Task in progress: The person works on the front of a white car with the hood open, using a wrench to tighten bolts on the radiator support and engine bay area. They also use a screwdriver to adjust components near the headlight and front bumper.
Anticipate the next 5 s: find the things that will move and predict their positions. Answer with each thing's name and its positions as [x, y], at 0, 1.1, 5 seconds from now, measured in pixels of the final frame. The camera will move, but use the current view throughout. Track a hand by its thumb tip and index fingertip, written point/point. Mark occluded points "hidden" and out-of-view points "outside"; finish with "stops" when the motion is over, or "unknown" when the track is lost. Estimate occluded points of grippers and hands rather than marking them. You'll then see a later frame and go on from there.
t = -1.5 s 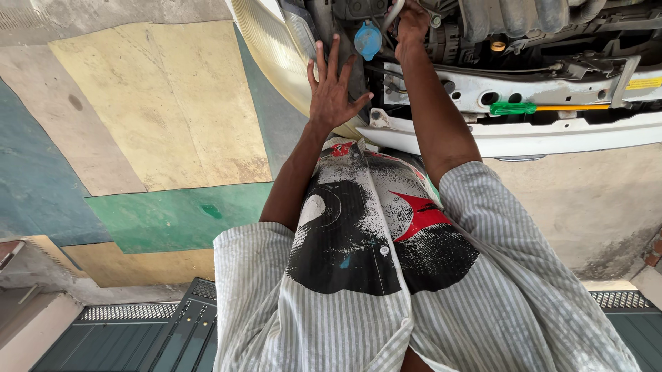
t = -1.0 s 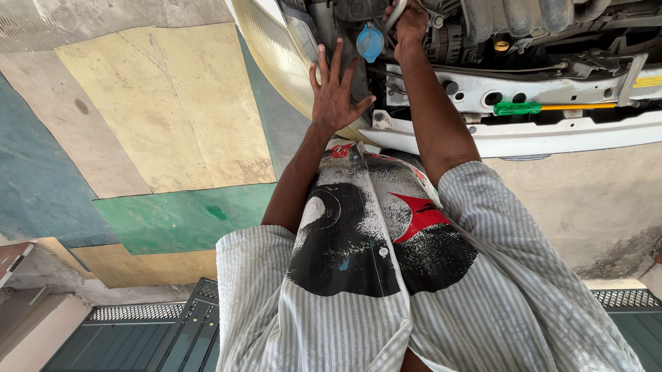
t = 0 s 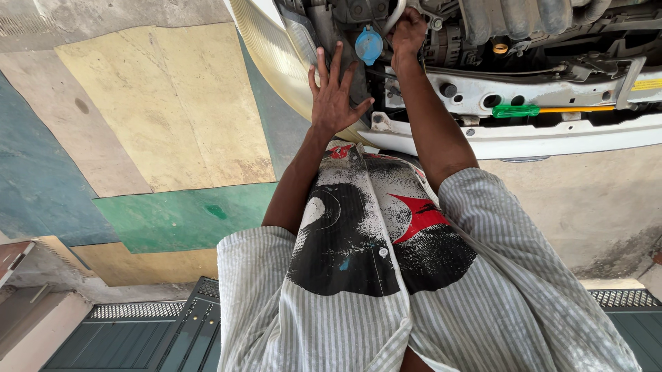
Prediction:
left hand: [373, 99]/[353, 63] [371, 102]/[353, 64] [375, 106]/[369, 72]
right hand: [402, 19]/[394, 11] outside unknown

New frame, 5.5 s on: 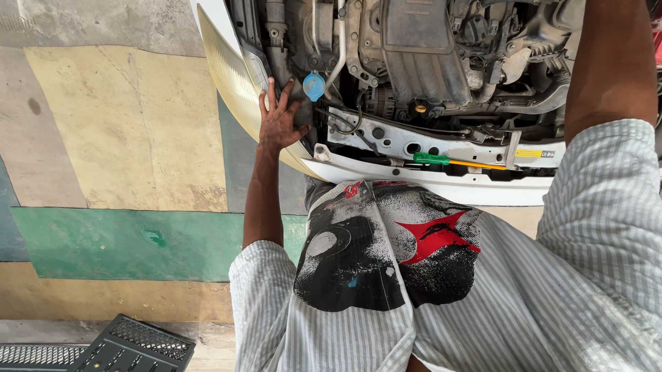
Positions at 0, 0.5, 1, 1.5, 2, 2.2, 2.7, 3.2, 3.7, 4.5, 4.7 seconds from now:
silver open-ended wrench: hidden [510, 47] [407, 109] [383, 135] [393, 96] [387, 108] [379, 112] [377, 86] [360, 76] [361, 70] [361, 69]
left hand: [308, 131]/[303, 104] [307, 130]/[303, 103] [382, 115]/[389, 97] [387, 123]/[386, 111] [323, 83]/[306, 51] [344, 91]/[342, 75] [364, 118]/[369, 126] [311, 100]/[309, 86] [294, 88]/[277, 58] stops

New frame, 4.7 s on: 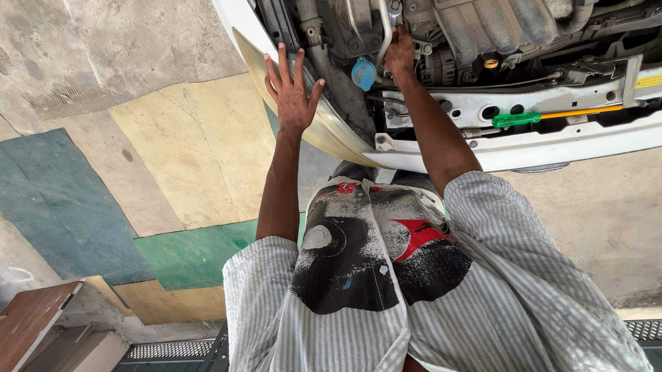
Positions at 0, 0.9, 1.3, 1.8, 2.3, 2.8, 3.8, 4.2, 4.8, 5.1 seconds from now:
left hand: [324, 80]/[300, 52] [324, 82]/[301, 54] [323, 82]/[301, 54] [323, 80]/[300, 52] [323, 81]/[301, 53] [322, 80]/[299, 53] [361, 53]/[362, 50] [364, 62]/[371, 58] [355, 70]/[361, 63] [360, 67]/[363, 62]
right hand: [394, 31]/[385, 35] [381, 57]/[395, 29] [390, 72]/[403, 37] [394, 54]/[399, 47] [393, 53]/[380, 47] [375, 53]/[369, 53] [443, 126]/[441, 119] [456, 168]/[456, 162] [451, 160]/[451, 153] [444, 163]/[444, 157]

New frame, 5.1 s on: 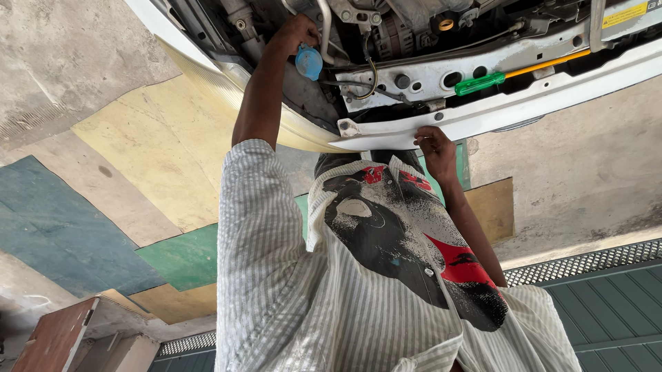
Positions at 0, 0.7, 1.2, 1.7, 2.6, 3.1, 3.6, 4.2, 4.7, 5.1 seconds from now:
silver open-ended wrench: hidden hidden hidden hidden [361, 31] [327, 6] outside stops
left hand: [318, 45]/[320, 38] [308, 45]/[309, 37] [303, 49]/[303, 44] [290, 28]/[286, 25] outside outside outside outside outside outside
right hand: [420, 139]/[419, 133] [423, 139]/[422, 132] [422, 139]/[422, 133] [421, 136]/[420, 129] [363, 48]/[359, 50] [328, 13]/[320, 14] [318, 9]/[312, 1] [325, 4]/outside outside outside/[325, 7]

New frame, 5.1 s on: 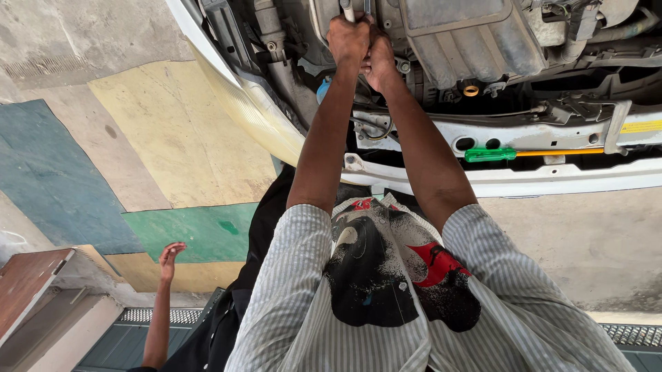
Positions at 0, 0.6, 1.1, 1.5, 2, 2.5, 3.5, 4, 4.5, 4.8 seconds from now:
silver open-ended wrench: [368, 14] [370, 23] [366, 21] [368, 25] [393, 94] [428, 167] [433, 190] [437, 217] [438, 219] [435, 199]
left hand: [368, 18]/[362, 16] [364, 24]/[363, 18] [362, 26]/[359, 17] [361, 30]/[359, 23] [355, 73]/[328, 41] [280, 102]/[241, 83] [292, 105]/[269, 84] [294, 97]/[268, 81] [349, 141]/[344, 126] [418, 212]/[421, 196]
right hand: [373, 23]/[365, 44] [366, 24]/[358, 42] [366, 29]/[354, 43] [359, 49]/[352, 44] [392, 107]/[383, 113] [424, 178]/[425, 174] [429, 195]/[432, 194] [433, 220]/[434, 220] [436, 221]/[434, 218] [427, 204]/[429, 199]

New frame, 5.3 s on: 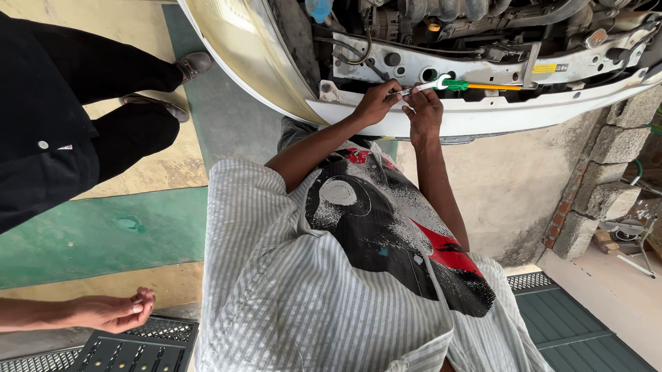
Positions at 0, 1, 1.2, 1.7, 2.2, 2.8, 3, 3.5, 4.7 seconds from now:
silver open-ended wrench: [419, 89] [407, 70] [406, 72] [407, 69] [408, 68] [409, 68] [409, 68] [404, 64] [386, 77]
left hand: [402, 96]/[399, 92] [388, 83]/[391, 76] [385, 84]/[390, 75] [385, 81]/[390, 71] [386, 81]/[391, 70] [386, 79]/[391, 68] [385, 80]/[391, 69] [381, 87]/[384, 65] [296, 116]/[287, 90]
right hand: [416, 90]/[417, 92] [397, 133]/[396, 129] [404, 129]/[404, 124] [401, 129]/[400, 124] [399, 134]/[398, 129] [399, 133]/[398, 129] [399, 134]/[397, 130] [393, 123]/[392, 117] [397, 120]/[398, 116]

